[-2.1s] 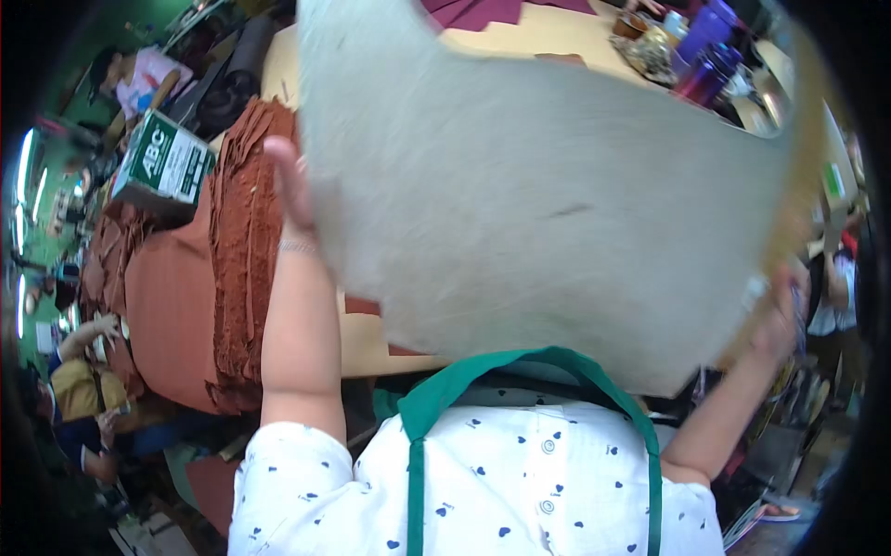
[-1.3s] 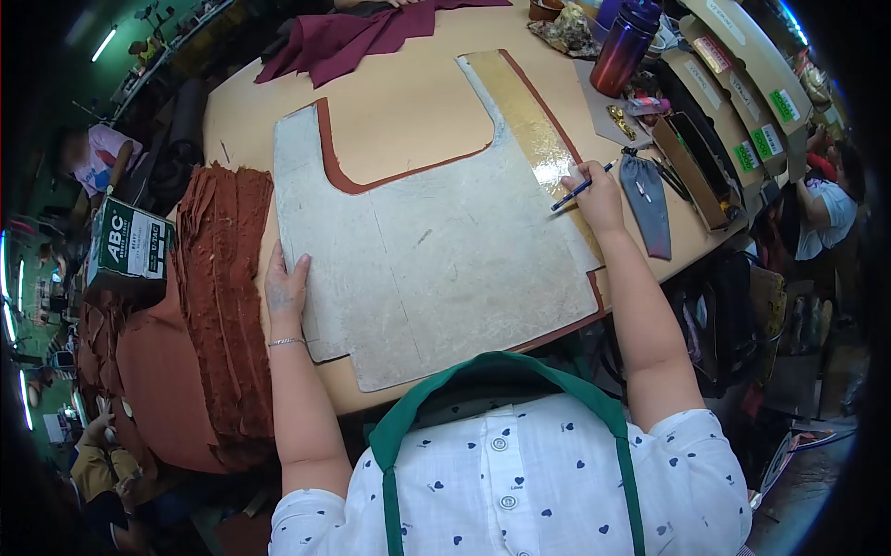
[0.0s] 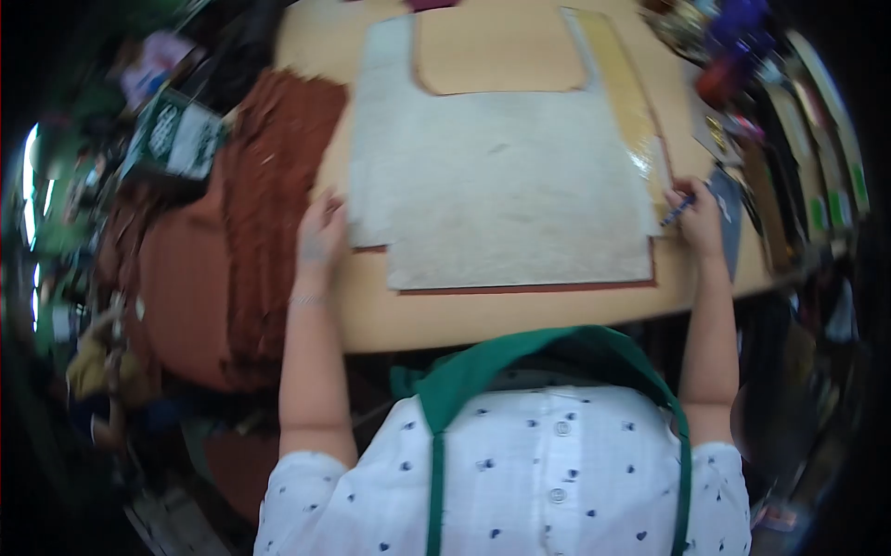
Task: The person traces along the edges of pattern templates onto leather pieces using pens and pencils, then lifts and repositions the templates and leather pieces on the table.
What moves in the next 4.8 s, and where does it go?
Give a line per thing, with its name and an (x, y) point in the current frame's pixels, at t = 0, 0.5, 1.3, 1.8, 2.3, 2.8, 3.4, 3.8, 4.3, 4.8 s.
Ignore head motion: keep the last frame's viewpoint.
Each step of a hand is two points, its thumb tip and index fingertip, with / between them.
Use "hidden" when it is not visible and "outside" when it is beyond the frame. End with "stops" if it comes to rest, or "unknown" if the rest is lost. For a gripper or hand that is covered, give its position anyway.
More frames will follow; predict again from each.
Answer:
blue pencil: (677, 211) (669, 186) (679, 190) (672, 190) (668, 191) (667, 185) (670, 186) (671, 190) (675, 196) (681, 191)
left hand: (340, 209)/(331, 191) (366, 184)/(351, 176) (379, 202)/(341, 164) (379, 201)/(342, 168) (378, 201)/(342, 168) (378, 203)/(345, 168) stops
right hand: (667, 194)/(674, 185) (659, 171)/(670, 167) (663, 175)/(674, 167) (660, 177)/(672, 175) (658, 177)/(671, 175) (657, 173)/(672, 174) (657, 181)/(671, 177) (657, 184)/(669, 176) (661, 184)/(668, 172) (664, 186)/(670, 173)

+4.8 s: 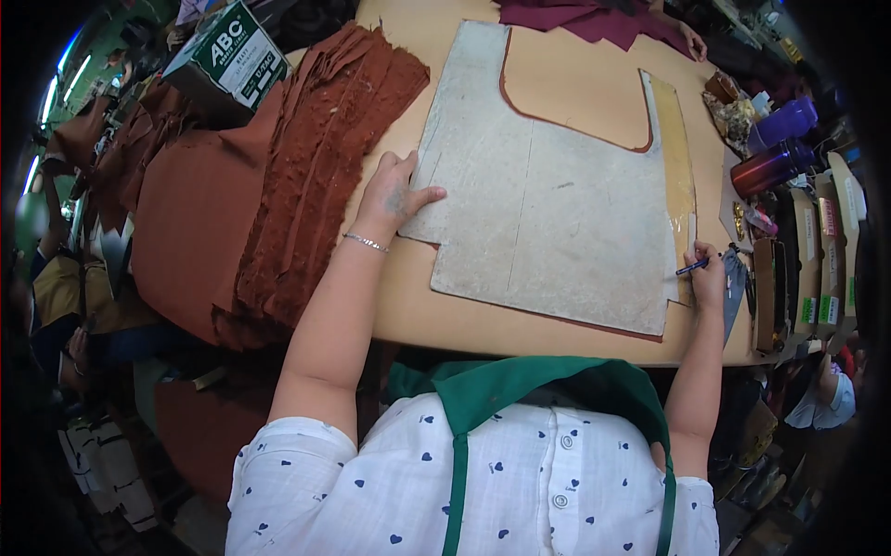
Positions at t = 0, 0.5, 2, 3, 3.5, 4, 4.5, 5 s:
blue pencil: (699, 263) (694, 265) (541, 297) (591, 317) (698, 343) (687, 353) (671, 343) (711, 338)
left hand: (442, 197)/(412, 154) (441, 198)/(416, 153) (459, 274)/(447, 201) (458, 275)/(447, 203) (454, 270)/(457, 202) (455, 273)/(459, 203) unknown
right hand: (686, 255)/(694, 245) (684, 258)/(693, 246) (503, 290)/(503, 296) (559, 315)/(569, 318) (677, 334)/(682, 340) (669, 341)/(672, 346) (647, 335)/(653, 340) (696, 320)/(697, 322)

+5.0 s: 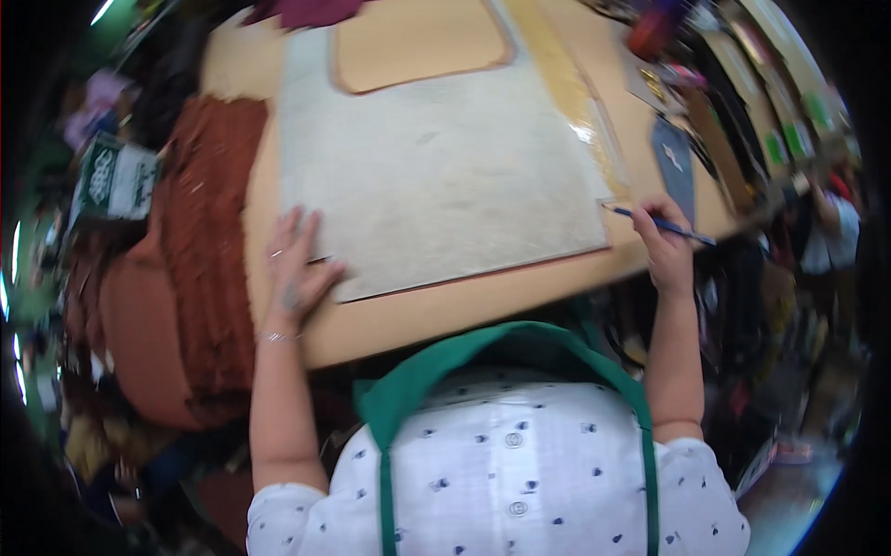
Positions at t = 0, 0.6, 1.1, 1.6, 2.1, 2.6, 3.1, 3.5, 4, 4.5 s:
blue pencil: (661, 224) (398, 184) (312, 248) (332, 244) (521, 181) (651, 198) (669, 267) (672, 221) (603, 98) (599, 92)
left hand: (341, 266)/(314, 215) (279, 241)/(265, 219) (290, 248)/(266, 220) (290, 249)/(270, 221) (287, 243)/(271, 214) (581, 235)/(596, 213) (581, 233)/(597, 213) (506, 195)/(514, 169) (309, 193)/(290, 175) (315, 193)/(297, 172)
right hand: (632, 211)/(636, 213) (376, 205)/(381, 201) (292, 268)/(296, 260) (311, 261)/(316, 255) (491, 184)/(496, 185) (628, 194)/(632, 196) (646, 254)/(653, 255) (654, 209)/(653, 209) (598, 126)/(606, 124) (593, 123)/(602, 118)

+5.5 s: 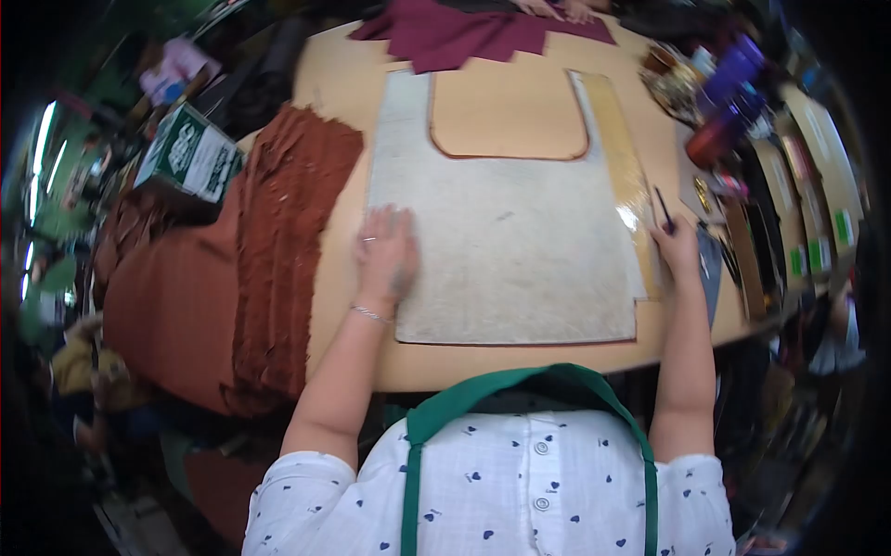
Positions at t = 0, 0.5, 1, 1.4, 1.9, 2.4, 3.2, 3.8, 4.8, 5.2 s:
blue pencil: (664, 210) (677, 314) (667, 328) (698, 342) (585, 186) (627, 197) (615, 196) (413, 54) (456, 64) (442, 93)
left hand: (410, 241)/(405, 212) (583, 349)/(597, 317) (609, 348)/(624, 320) (602, 325)/(611, 307) (438, 220)/(438, 202) (517, 171)/(519, 158) (443, 122)/(438, 111) (412, 108)/(411, 92) stops
right hand: (653, 229)/(666, 228) (667, 303)/(662, 302) (658, 316)/(657, 316) (698, 331)/(689, 333) (580, 176)/(575, 183) (635, 185)/(620, 194) (608, 185)/(600, 198) (396, 55)/(402, 63) (439, 64)/(443, 69) (424, 94)/(431, 93)

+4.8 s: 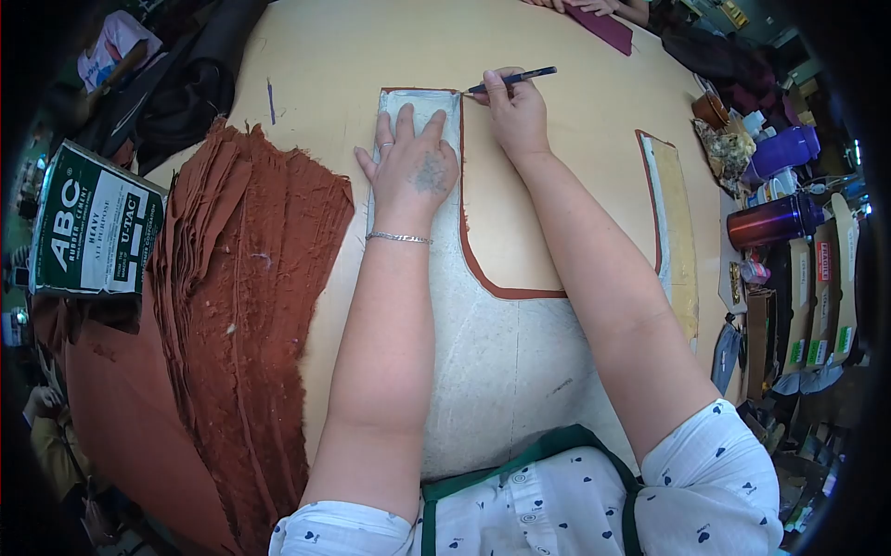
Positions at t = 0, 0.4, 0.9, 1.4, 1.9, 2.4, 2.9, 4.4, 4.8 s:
blue pencil: (510, 79) (497, 133) (510, 266) (626, 284) (694, 219) (674, 113) (521, 100) (537, 298) (592, 286)
right hand: (485, 73)/(485, 81) (467, 130)/(476, 128) (473, 266)/(486, 255) (602, 285)/(598, 290) (680, 226)/(679, 232) (662, 109)/(656, 110) (496, 94)/(495, 96) (504, 301)/(508, 289) (567, 294)/(563, 295)

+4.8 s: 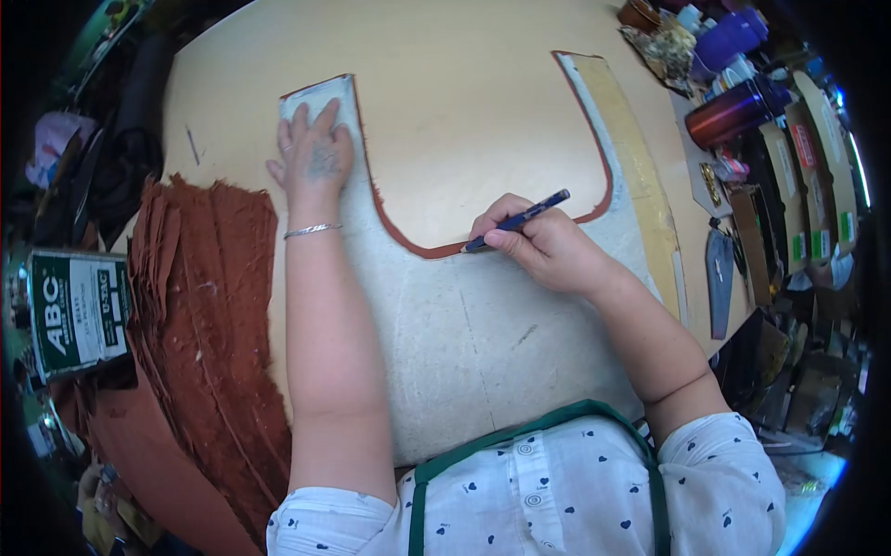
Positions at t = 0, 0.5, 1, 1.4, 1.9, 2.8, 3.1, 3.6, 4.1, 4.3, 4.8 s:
blue pencil: (517, 221) (630, 184) (621, 110) (589, 53) (602, 38) (598, 59) (625, 98) (656, 169) (667, 179) (669, 178) (630, 112)
right hand: (488, 237)/(488, 239) (613, 187)/(610, 197) (610, 122)/(617, 128) (580, 61)/(584, 67) (599, 30)/(592, 34) (581, 51)/(581, 55) (606, 88)/(604, 93) (637, 157)/(635, 161) (658, 168)/(648, 170) (659, 168)/(649, 171) (612, 124)/(616, 121)

